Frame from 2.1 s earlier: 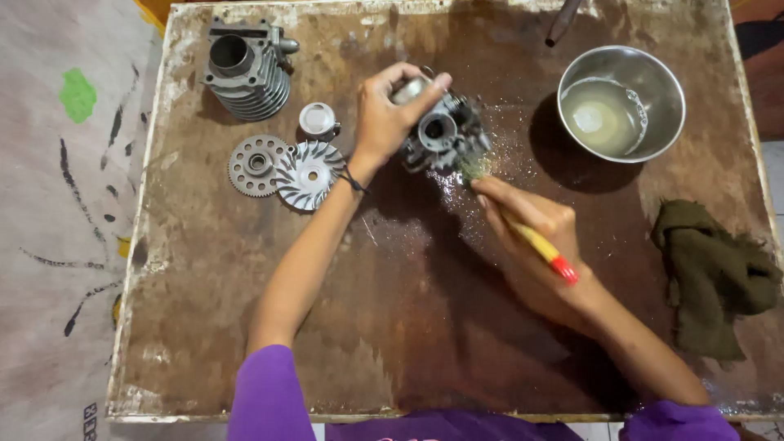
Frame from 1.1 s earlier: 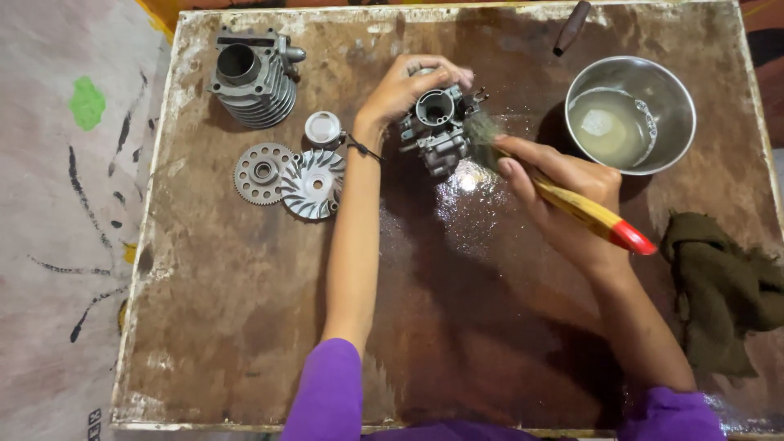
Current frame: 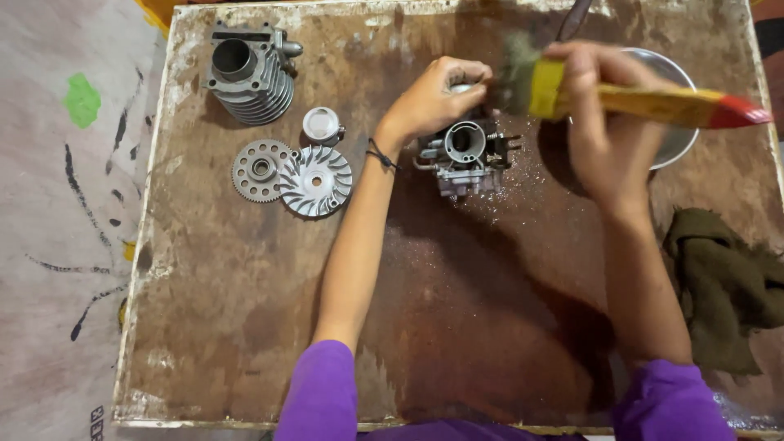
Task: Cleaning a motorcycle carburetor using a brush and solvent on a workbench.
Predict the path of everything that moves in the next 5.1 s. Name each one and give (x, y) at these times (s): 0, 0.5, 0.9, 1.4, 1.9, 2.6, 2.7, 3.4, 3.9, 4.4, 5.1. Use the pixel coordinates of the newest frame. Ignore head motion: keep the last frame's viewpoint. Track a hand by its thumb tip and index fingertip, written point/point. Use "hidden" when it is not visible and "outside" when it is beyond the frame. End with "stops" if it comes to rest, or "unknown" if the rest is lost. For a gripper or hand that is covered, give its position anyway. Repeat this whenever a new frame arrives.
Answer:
grey metal carburetor: (464, 147) (462, 157) (465, 155) (459, 151) (473, 133) (471, 127) (475, 127) (476, 137) (472, 141) (465, 154) (436, 150)
yellow paintbrush with red tip: (625, 99) (606, 150) (591, 166) (565, 205) (520, 234) (565, 194) (579, 182) (601, 81) (588, 144) (648, 120) (580, 145)
left hand: (486, 91)/(487, 86) (514, 101)/(496, 104) (508, 100)/(493, 97) (514, 89)/(509, 78) (496, 61)/(478, 94) (485, 54)/(472, 88) (486, 57)/(476, 76) (508, 77)/(492, 74) (503, 75)/(494, 74) (511, 105)/(510, 82) (480, 113)/(470, 117)
right hand: (580, 57)/(563, 50) (534, 153)/(524, 133) (521, 144)/(518, 124) (508, 182)/(500, 165) (479, 213)/(472, 197) (512, 155)/(509, 150) (531, 142)/(532, 136) (578, 55)/(564, 80) (556, 93)/(536, 88) (603, 90)/(589, 79) (533, 120)/(523, 116)

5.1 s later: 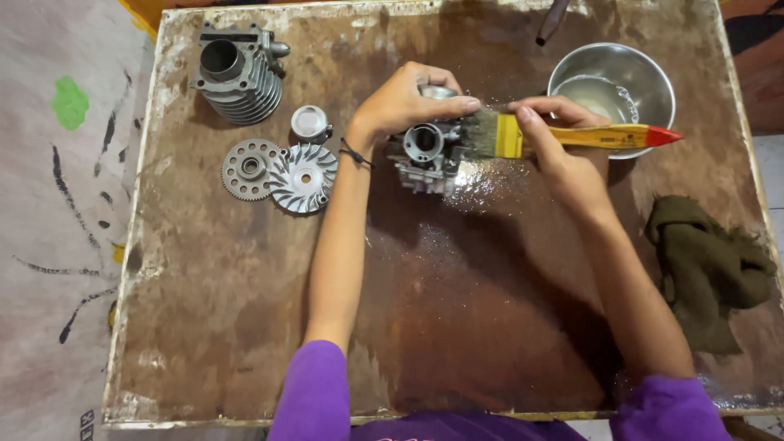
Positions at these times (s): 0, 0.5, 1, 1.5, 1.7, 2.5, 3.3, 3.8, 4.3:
grey metal carburetor: (428, 145) (413, 142) (414, 134) (408, 123) (410, 125) (437, 116) (430, 100) (431, 92) (435, 97)
yellow paintbrush with red tip: (568, 136) (532, 165) (507, 195) (512, 181) (505, 181) (516, 204) (503, 165) (501, 143) (511, 141)
left hand: (470, 106)/(460, 111) (449, 102)/(445, 104) (444, 89)/(443, 95) (422, 72)/(427, 82) (422, 73)/(426, 87) (431, 50)/(427, 74) (409, 39)/(417, 61) (405, 35)/(392, 83) (413, 36)/(399, 86)
right hand: (522, 112)/(513, 108) (493, 133)/(485, 126) (475, 167)/(472, 151) (478, 150)/(472, 135) (467, 161)/(459, 150) (485, 165)/(484, 153) (471, 142)/(469, 129) (473, 126)/(465, 129) (482, 128)/(474, 133)

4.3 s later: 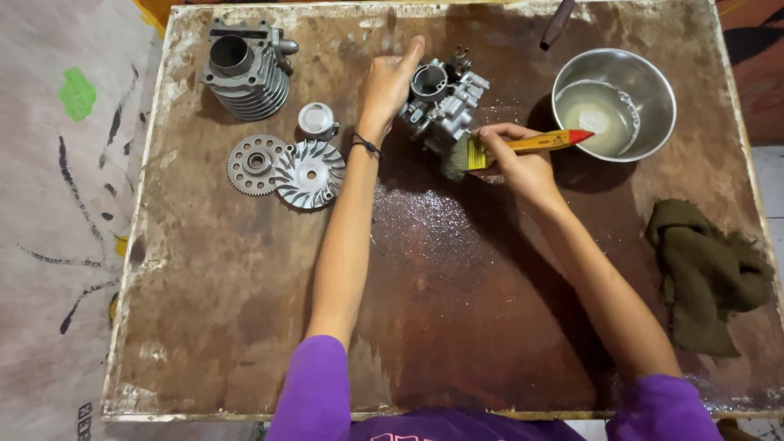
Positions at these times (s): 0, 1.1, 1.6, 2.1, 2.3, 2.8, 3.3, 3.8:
grey metal carburetor: (440, 100) (445, 101) (446, 103) (454, 109) (457, 108) (468, 123) (485, 136) (493, 136)
yellow paintbrush with red tip: (514, 146) (522, 137) (591, 120) (541, 185) (533, 190) (569, 165) (597, 170) (596, 170)
left hand: (420, 39)/(403, 88) (420, 38)/(405, 88) (422, 39)/(404, 91) (437, 41)/(416, 88) (438, 41)/(421, 85) (479, 53)/(453, 72) (526, 72)/(485, 92) (520, 73)/(485, 88)
right hand: (486, 132)/(478, 137) (500, 118)/(489, 120) (565, 84)/(556, 77) (499, 152)/(497, 141) (494, 167)/(492, 155) (524, 123)/(523, 117) (545, 132)/(543, 120) (532, 156)/(534, 143)

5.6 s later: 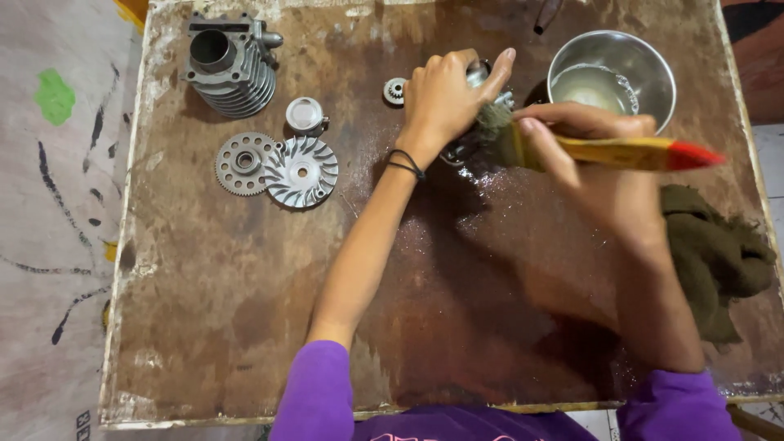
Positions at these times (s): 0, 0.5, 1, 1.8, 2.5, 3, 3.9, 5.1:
yellow paintbrush with red tip: (595, 149) (594, 142) (591, 157) (591, 156) (594, 156) (601, 161) (607, 163) (608, 165)
right hand: (533, 122)/(527, 108) (535, 111)/(538, 101) (527, 135)/(529, 128) (537, 124)/(542, 116) (534, 132)/(537, 117) (538, 141)/(541, 126) stops

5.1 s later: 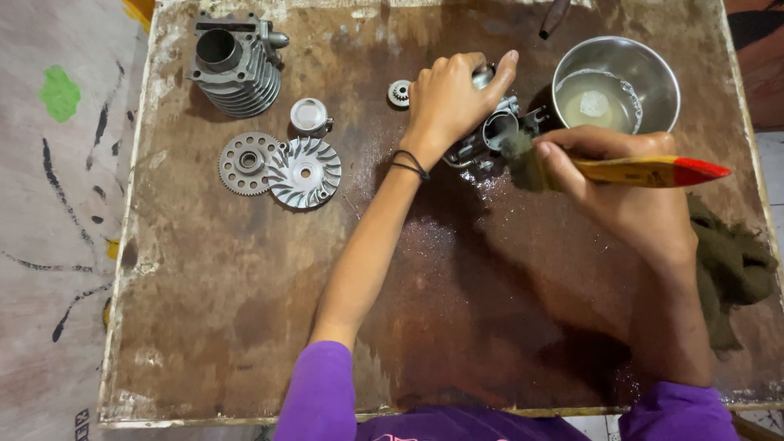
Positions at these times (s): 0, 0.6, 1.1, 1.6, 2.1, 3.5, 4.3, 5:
yellow paintbrush with red tip: (612, 170) (615, 166) (613, 163) (605, 155) (603, 168) (717, 79) (672, 56) (669, 43)
left hand: (516, 60)/(481, 65) (518, 60)/(483, 73) (517, 63)/(482, 66) (515, 61)/(484, 73) (512, 60)/(480, 72) (514, 76)/(472, 86) (510, 74)/(472, 75) (512, 75)/(472, 87)
right hand: (547, 150)/(550, 136) (549, 142)/(552, 128) (542, 144)/(545, 130) (541, 120)/(537, 114) (534, 151)/(532, 140) (674, 64)/(679, 61) (637, 62)/(650, 53) unknown

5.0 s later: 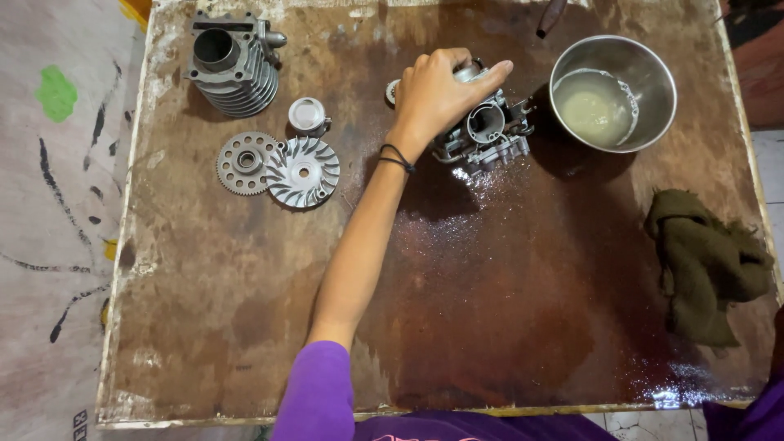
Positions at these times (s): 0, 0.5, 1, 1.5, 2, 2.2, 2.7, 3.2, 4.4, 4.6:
grey metal carburetor: (483, 124) (482, 123) (476, 126) (458, 146) (432, 174) (429, 182) (426, 184) (437, 191) (472, 176) (475, 176)
yellow paintbrush with red tip: (665, 36) (662, 26) (645, 76) (657, 86) (545, 172) (516, 199) (504, 223) (527, 196) (571, 139) (564, 131)
left hand: (507, 69)/(467, 82) (506, 69)/(469, 75) (498, 74)/(463, 71) (498, 108)/(464, 98) (440, 162)/(430, 139) (422, 172)/(416, 150) (391, 165)/(410, 158) (404, 154)/(424, 154) (489, 199)/(465, 145) (489, 200)/(468, 143)

